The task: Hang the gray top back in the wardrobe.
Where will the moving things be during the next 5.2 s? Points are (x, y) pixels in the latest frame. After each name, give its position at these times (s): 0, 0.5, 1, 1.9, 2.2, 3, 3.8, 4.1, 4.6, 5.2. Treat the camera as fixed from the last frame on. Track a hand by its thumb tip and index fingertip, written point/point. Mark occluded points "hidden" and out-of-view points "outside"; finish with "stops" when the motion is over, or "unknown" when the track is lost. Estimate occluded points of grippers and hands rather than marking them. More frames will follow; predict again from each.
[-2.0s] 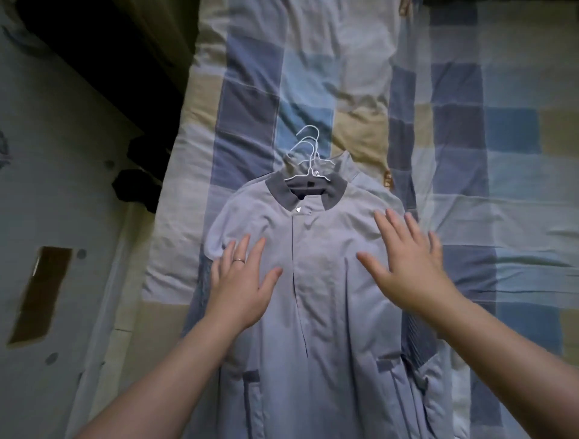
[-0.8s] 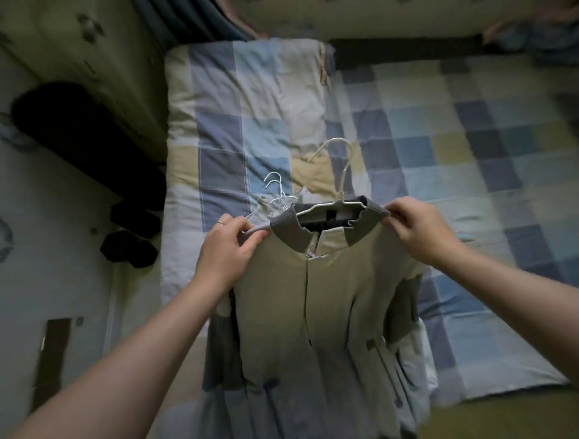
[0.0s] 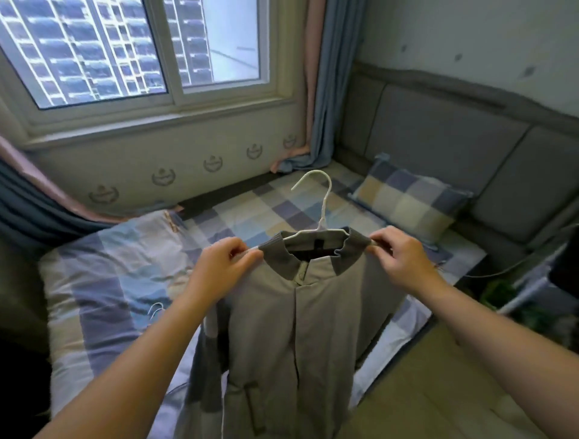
gray top with dark collar on hanger: (294, 344) (564, 323) outside hidden hidden hidden hidden hidden hidden hidden
left hand: (260, 253)/(251, 258) (558, 234)/(541, 236) outside unknown
right hand: (371, 248)/(367, 244) outside outside unknown

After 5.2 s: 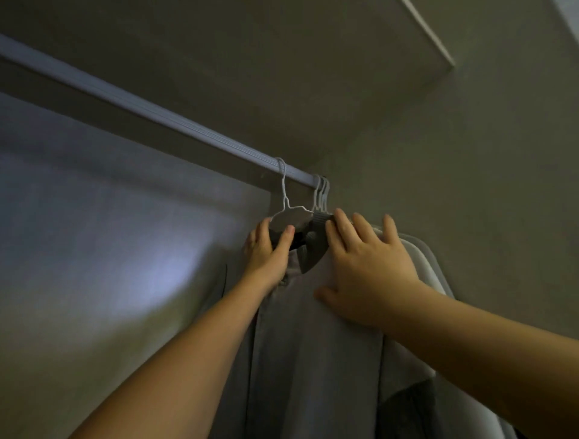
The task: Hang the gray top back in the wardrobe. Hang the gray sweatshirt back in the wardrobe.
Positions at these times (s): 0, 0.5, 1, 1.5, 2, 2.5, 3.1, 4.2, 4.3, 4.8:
gray top with dark collar on hanger: (308, 362) (341, 365) (336, 413) hidden hidden hidden hidden hidden hidden hidden
left hand: (287, 224)/(269, 214) (313, 234)/(301, 229) (330, 276)/(304, 253) unknown
right hand: (311, 283)/(326, 212) (332, 288)/(346, 221) (405, 364)/(393, 287) unknown

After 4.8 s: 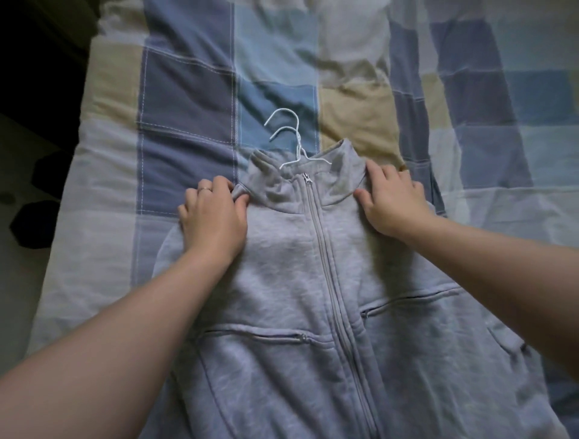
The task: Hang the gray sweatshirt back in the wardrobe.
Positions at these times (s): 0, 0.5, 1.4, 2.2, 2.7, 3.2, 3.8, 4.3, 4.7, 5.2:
gray zip sweatshirt on hanger: (335, 321) (373, 363) hidden hidden hidden hidden hidden hidden hidden hidden
left hand: (242, 194)/(227, 192) (187, 164)/(151, 156) unknown
right hand: (357, 185)/(368, 161) outside unknown

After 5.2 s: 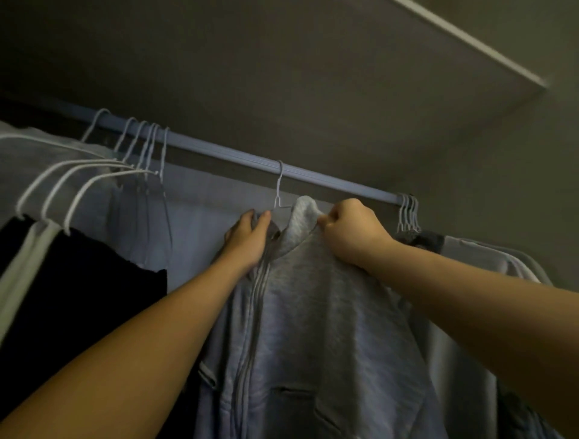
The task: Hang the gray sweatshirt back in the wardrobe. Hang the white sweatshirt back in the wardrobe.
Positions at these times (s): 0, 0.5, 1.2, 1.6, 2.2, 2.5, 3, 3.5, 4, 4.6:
gray zip sweatshirt on hanger: (308, 344) (326, 349) (415, 362) (457, 368) (449, 414) outside outside hidden hidden hidden
left hand: (264, 212)/(255, 211) (281, 218)/(268, 210) (376, 246)/(348, 230) (410, 254)/(378, 241) (412, 272)/(377, 248) outside/(535, 341) unknown
right hand: (318, 211)/(329, 230) (298, 253)/(302, 203) (396, 283)/(394, 229) (424, 290)/(422, 237) (469, 318)/(458, 267) outside unknown

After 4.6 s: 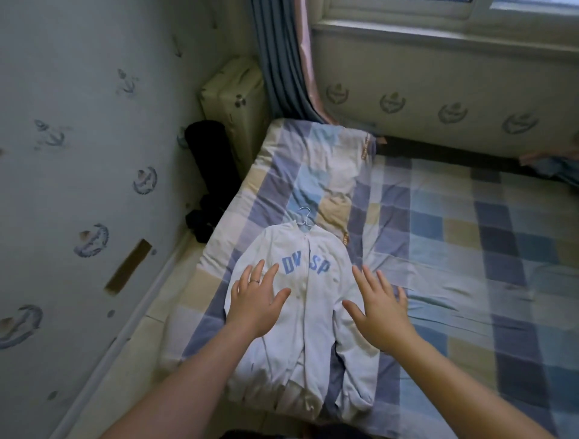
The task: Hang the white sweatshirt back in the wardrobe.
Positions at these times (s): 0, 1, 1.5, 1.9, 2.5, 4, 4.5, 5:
white sweatshirt with blue letters on hanger: (303, 312) (303, 312) (304, 292) (297, 293) (300, 299) hidden hidden hidden
left hand: (286, 286)/(275, 261) (281, 237)/(278, 224) (280, 233)/(281, 226) (278, 223)/(272, 220) (296, 208)/(288, 207) unknown
right hand: (344, 295)/(356, 262) (313, 245)/(322, 235) (324, 241)/(331, 234) (342, 237)/(342, 240) (391, 259)/(390, 269) unknown

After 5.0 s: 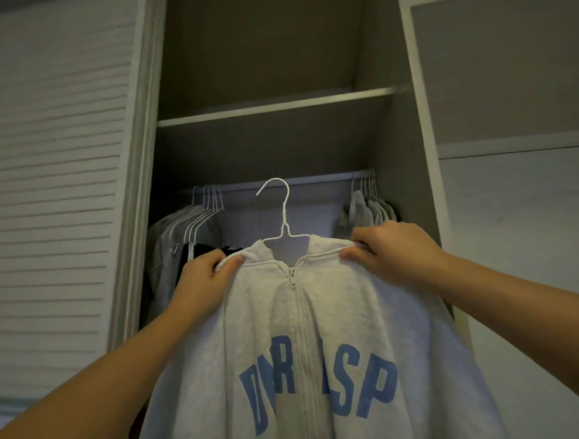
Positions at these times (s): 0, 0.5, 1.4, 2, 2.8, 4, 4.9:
white sweatshirt with blue letters on hanger: (308, 362) (323, 286) (292, 257) (291, 265) (333, 265) (313, 249) (313, 249)
black pants with white stripe on hanger: (199, 252) (199, 252) (199, 252) (199, 252) (199, 252) (199, 252) (231, 278)
left hand: (239, 257)/(222, 279) (279, 211)/(271, 226) (285, 203)/(286, 200) (285, 212)/(287, 211) (333, 210)/(328, 205) (319, 241)/(314, 224) (221, 221)/(220, 220)
right hand: (339, 249)/(361, 250) (339, 200)/(350, 207) (289, 192)/(298, 189) (283, 218)/(285, 199) (332, 230)/(332, 200) (309, 223)/(315, 198) (248, 218)/(250, 220)

